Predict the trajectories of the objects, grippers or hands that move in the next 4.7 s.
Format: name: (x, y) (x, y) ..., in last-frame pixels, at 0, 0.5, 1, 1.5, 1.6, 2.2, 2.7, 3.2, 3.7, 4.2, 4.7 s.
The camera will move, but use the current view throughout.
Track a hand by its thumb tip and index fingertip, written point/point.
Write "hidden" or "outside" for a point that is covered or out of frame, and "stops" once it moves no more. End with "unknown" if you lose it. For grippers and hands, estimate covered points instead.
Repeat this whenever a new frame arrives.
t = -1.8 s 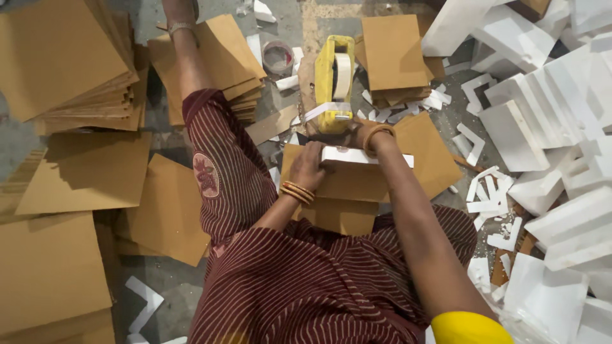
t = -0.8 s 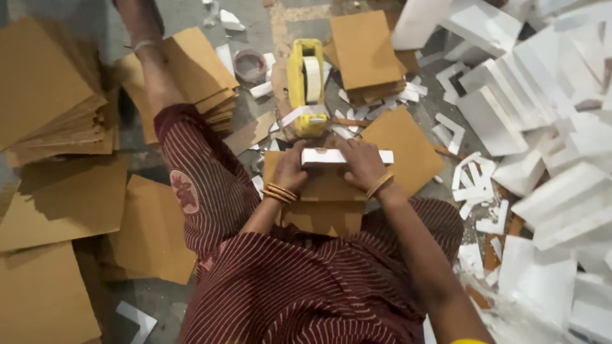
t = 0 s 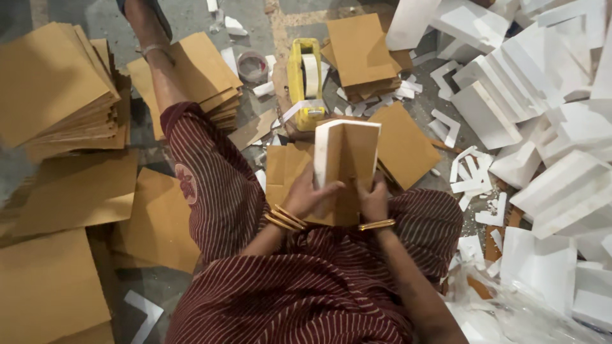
white foam corner piece lined with brown cardboard: (346, 167) (308, 172) (305, 170) (306, 164) (306, 164) (304, 165) (302, 163) (303, 170) (306, 173) (326, 167) (327, 162)
left hand: (330, 182)/(318, 164) (298, 162)/(300, 153) (298, 161)/(298, 152) (296, 160)/(297, 145) (297, 160)/(298, 145) (294, 163)/(296, 144) (293, 158)/(296, 143) (297, 162)/(299, 147) (299, 164)/(304, 152) (287, 156)/(290, 145) (294, 151)/(296, 139)
right hand: (355, 180)/(361, 177) (339, 200)/(345, 196) (318, 112)/(317, 116) (331, 159)/(329, 162) (331, 158)/(330, 162) (342, 139)/(337, 132) (322, 133)/(318, 137) (323, 144)/(317, 140) (334, 141)/(336, 137) (355, 148)/(352, 137) (324, 138)/(321, 140)

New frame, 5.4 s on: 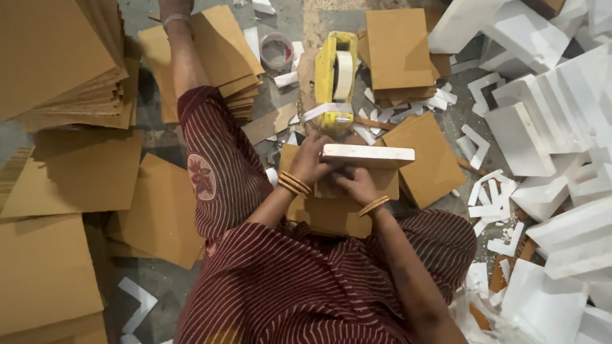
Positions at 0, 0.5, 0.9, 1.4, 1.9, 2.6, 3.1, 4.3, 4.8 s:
white foam corner piece lined with brown cardboard: (363, 167) (361, 170) (361, 172) (361, 173) (357, 174) (416, 157) hidden hidden hidden
white foam corner piece: hidden hidden hidden hidden hidden hidden hidden (427, 191) (335, 211)
left hand: (337, 163)/(333, 145) (322, 166)/(327, 145) (327, 164)/(323, 148) (325, 165)/(322, 148) (337, 169)/(338, 137) (324, 158)/(319, 143) (327, 177)/(323, 154) (318, 169)/(320, 145) (317, 165)/(317, 148)
right hand: (337, 175)/(335, 170) (341, 137)/(343, 137) (344, 144)/(339, 132) (355, 139)/(363, 130) (363, 174)/(362, 153) (423, 179)/(431, 172) (304, 208)/(305, 190) (453, 215)/(480, 202) (344, 208)/(338, 186)

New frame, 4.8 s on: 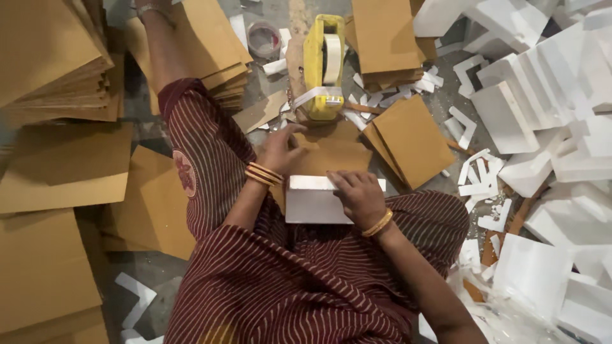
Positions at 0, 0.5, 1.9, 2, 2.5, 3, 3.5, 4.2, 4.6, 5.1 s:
white foam corner piece: (327, 197) (324, 183) (323, 164) (325, 165) (324, 165) (322, 160) (326, 148) (325, 152) (322, 151) (322, 147)
brown cardboard sheet: (413, 140) (413, 140) (413, 140) (413, 140) (431, 139) (397, 163) (313, 177) (327, 176) (323, 176) (320, 171)
left hand: (307, 152)/(306, 135) (310, 176)/(310, 163) (316, 163)/(307, 147) (316, 164)/(308, 149) (316, 164)/(307, 148) (319, 159)/(311, 144) (321, 152)/(315, 138) (314, 158)/(312, 146) (319, 164)/(311, 143) (268, 135)/(278, 137)
right hand: (335, 194)/(328, 172) (334, 175)/(346, 157) (370, 143)/(375, 125) (397, 140)/(411, 123) (420, 149)/(453, 135) (429, 177)/(425, 165) (326, 163)/(327, 155) (343, 165)/(368, 125) (329, 161)/(353, 139) (337, 160)/(357, 133)

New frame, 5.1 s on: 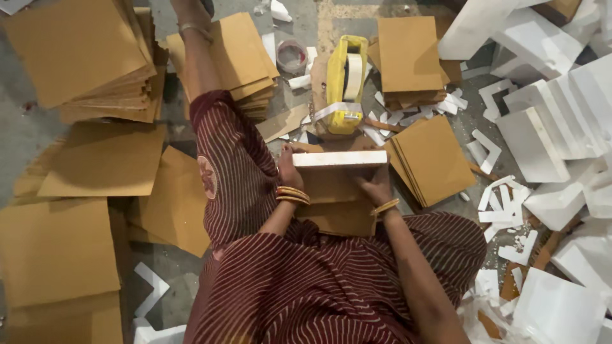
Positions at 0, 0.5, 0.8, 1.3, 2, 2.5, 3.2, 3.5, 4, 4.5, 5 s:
white foam corner piece: (338, 161) (335, 158) (322, 156) (325, 157) (326, 153) (328, 153) (332, 157) (335, 161) (360, 162) (360, 159) (375, 162)
brown cardboard sheet: (335, 184) (329, 181) (325, 179) (330, 179) (333, 177) (335, 178) (335, 182) (338, 186) (350, 186) (350, 184) (365, 186)
left hand: (286, 147)/(296, 150) (303, 143)/(300, 144) (335, 164)/(317, 149) (333, 164)/(321, 146) (332, 162)/(323, 141) (321, 155)/(325, 142) (326, 160)/(332, 146) (328, 162)/(335, 150) (319, 162)/(326, 146) (324, 161)/(332, 144) (338, 166)/(340, 142)
right hand: (353, 175)/(374, 150) (350, 172)/(363, 154) (335, 168)/(343, 154) (368, 112)/(364, 111) (357, 164)/(354, 164) (367, 160)/(367, 144) (365, 151)/(360, 149) (377, 149)/(376, 143) (389, 169)/(386, 149) (361, 130)/(360, 129) (349, 175)/(346, 171)

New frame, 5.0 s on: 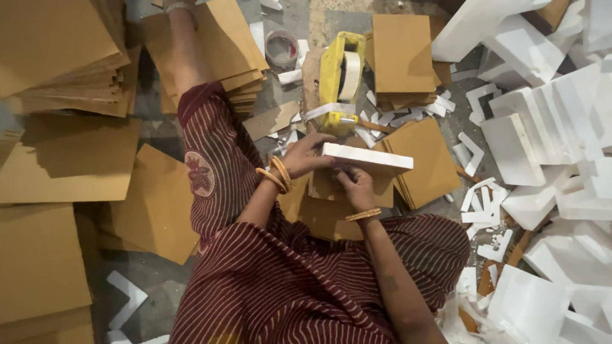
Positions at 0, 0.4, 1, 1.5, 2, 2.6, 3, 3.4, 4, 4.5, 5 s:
white foam corner piece: (365, 160) (359, 163) (365, 157) (362, 162) (357, 169) (362, 163) (358, 149) (316, 163) (319, 156) stops
brown cardboard sheet: (356, 183) (344, 187) (350, 179) (349, 183) (346, 192) (347, 188) (361, 173) (325, 184) (328, 178) stops
left hand: (329, 163)/(331, 139) (322, 170)/(325, 148) (330, 162)/(331, 144) (325, 164)/(327, 145) (336, 173)/(338, 152) (325, 165)/(326, 137) (337, 169)/(328, 143) (325, 164)/(320, 154) (334, 159)/(324, 148) stops
right hand: (338, 172)/(334, 168) (351, 168)/(354, 166) (347, 135)/(349, 133) (345, 146)/(344, 139) (347, 147)/(344, 144) (361, 171)/(361, 150) (362, 183)/(363, 180) (373, 168)/(374, 166) (356, 154)/(352, 155) (351, 167)/(350, 165) (359, 132)/(352, 131)

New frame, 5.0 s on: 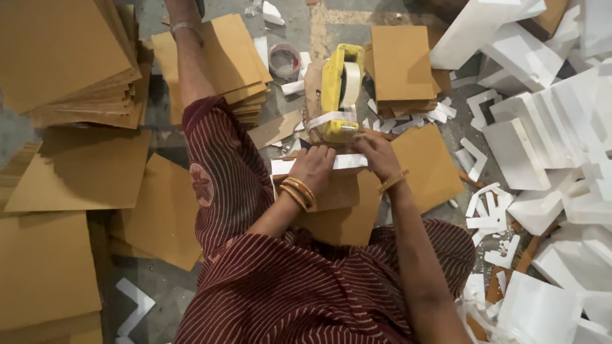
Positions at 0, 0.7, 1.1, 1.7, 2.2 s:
white foam corner piece: (322, 166) (324, 172) (344, 172) (353, 170) (366, 171)
brown cardboard sheet: (332, 191) (329, 197) (339, 196) (347, 192) (347, 196)
right hand: (359, 143)/(352, 142) (355, 160)/(359, 154) (374, 188)/(371, 164) (349, 116)/(347, 118) (340, 177)/(337, 172)

